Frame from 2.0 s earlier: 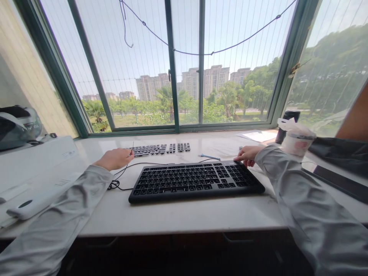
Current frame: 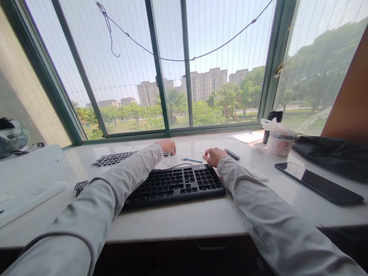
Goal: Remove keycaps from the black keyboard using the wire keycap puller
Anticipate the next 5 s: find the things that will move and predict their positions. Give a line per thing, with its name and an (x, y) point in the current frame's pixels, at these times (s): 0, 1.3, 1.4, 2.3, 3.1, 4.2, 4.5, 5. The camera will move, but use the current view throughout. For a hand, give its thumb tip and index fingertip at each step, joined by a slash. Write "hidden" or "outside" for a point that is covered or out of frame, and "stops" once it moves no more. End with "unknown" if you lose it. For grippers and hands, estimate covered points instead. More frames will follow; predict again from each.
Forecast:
black keycap: hidden (189, 160) (190, 161) (221, 181) stops
left hand: (175, 155)/(175, 150) (191, 165)/(190, 158) (192, 167)/(191, 159) (195, 176)/(190, 179) stops
right hand: (202, 158)/(206, 157) (190, 159)/(191, 161) (190, 160)/(190, 160) (218, 179)/(222, 178) (216, 180)/(221, 180) stops

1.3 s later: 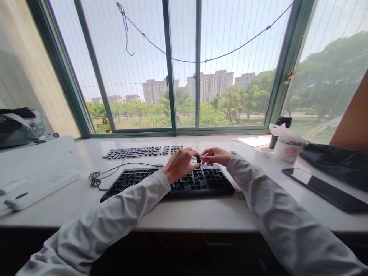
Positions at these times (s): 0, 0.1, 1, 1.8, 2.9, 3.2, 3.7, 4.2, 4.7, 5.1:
black keycap: (198, 159) (200, 160) (229, 181) stops
left hand: (201, 164)/(200, 157) (202, 165)/(201, 158) (205, 175)/(200, 177) (204, 176)/(199, 178) stops
right hand: (200, 158)/(199, 160) (200, 159)/(199, 160) (227, 179)/(229, 179) (224, 180)/(229, 181) (223, 180)/(229, 181) (223, 178)/(230, 179) (224, 180)/(229, 179) (223, 180)/(228, 180) (230, 186)/(223, 177) (233, 191)/(226, 181)

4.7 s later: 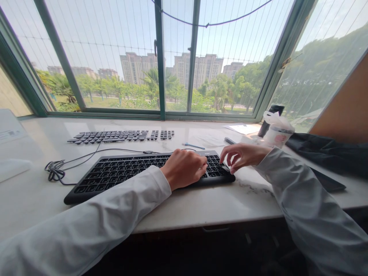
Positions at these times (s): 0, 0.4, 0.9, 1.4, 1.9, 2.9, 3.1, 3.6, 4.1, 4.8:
left hand: (205, 165)/(198, 168) (205, 166)/(199, 169) (206, 166)/(199, 169) (206, 166)/(198, 169) (206, 166)/(198, 168) (206, 166)/(198, 168) (206, 165)/(199, 168) (206, 166)/(199, 169) (206, 166)/(199, 169) (220, 178)/(225, 172)

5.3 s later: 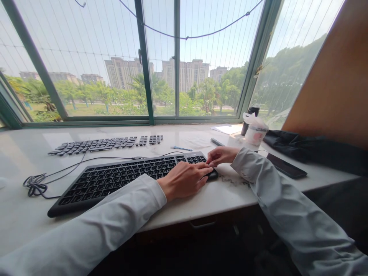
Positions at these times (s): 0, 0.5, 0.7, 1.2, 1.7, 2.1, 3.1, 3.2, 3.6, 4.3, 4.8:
black wired keyboard: (138, 177) (138, 177) (138, 177) (138, 177) (138, 177) (138, 177) (138, 177) (138, 177) (138, 177) (101, 187) (107, 185)
black keycap: (210, 169) (210, 169) (211, 168) (211, 169) (210, 168) (211, 169) (185, 172) stops
left hand: (207, 179)/(214, 169) (207, 177)/(214, 171) (208, 179)/(215, 171) (207, 177)/(214, 173) (204, 175)/(215, 172) (206, 179)/(211, 176) (199, 167)/(193, 171) (196, 163)/(189, 168) (157, 148)/(152, 148) (149, 149)/(149, 147) (150, 151)/(149, 148)
right hand: (211, 167)/(207, 166) (210, 165)/(208, 166) (210, 166)/(209, 166) (208, 166)/(210, 165) (207, 167)/(209, 165) (209, 167)/(210, 166) (206, 160)/(211, 158) (205, 160)/(211, 160) (201, 164)/(206, 164) (179, 168)/(189, 167) (180, 148)/(185, 148)

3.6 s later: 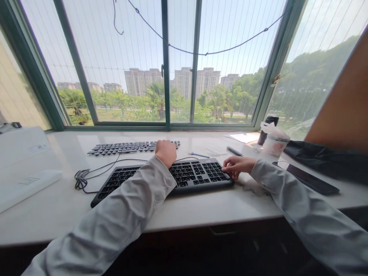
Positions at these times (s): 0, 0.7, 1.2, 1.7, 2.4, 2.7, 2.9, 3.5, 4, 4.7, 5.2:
black wired keyboard: (167, 179) (137, 185) stops
white cleaning wipe: hidden hidden hidden hidden hidden (249, 167) (249, 167) (234, 152) (202, 152) stops
left hand: (178, 153)/(173, 152) (170, 154)/(169, 152) (170, 156)/(169, 153) unknown
right hand: (221, 171)/(225, 172) (199, 173)/(207, 174) (196, 154)/(200, 154) (194, 149)/(199, 149) (209, 145)/(212, 145) (222, 146)/(225, 146) (229, 150)/(233, 149) (233, 142)/(233, 143) (202, 137)/(198, 144) (202, 142)/(203, 141) (200, 144)/(201, 143)

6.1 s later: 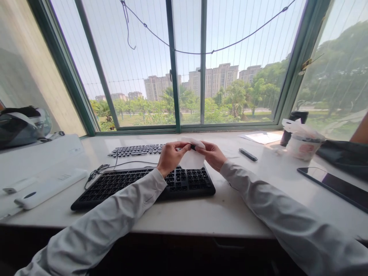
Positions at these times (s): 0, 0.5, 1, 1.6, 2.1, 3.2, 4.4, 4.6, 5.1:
black keycap: (193, 146) (193, 149) (194, 149) (193, 152) (193, 153) (189, 153) (189, 153) (189, 155) (192, 153)
white cleaning wipe: (193, 156) (191, 161) (195, 160) (193, 164) (191, 165) (192, 164) (220, 144) (234, 138) hidden
left hand: (192, 146)/(192, 146) (191, 149)/(190, 147) (191, 153)/(193, 150) (194, 157)/(193, 150) (192, 156)/(196, 151) (191, 157)/(192, 152) (188, 157)/(191, 152) (188, 157)/(189, 154) (192, 157)/(191, 155)
right hand: (196, 148)/(191, 144) (195, 150)/(193, 146) (200, 141)/(192, 149) (196, 147)/(189, 152) (192, 154)/(190, 153) (193, 152)/(193, 150) (222, 132)/(226, 131) (232, 127)/(234, 127) (214, 145)/(214, 145)

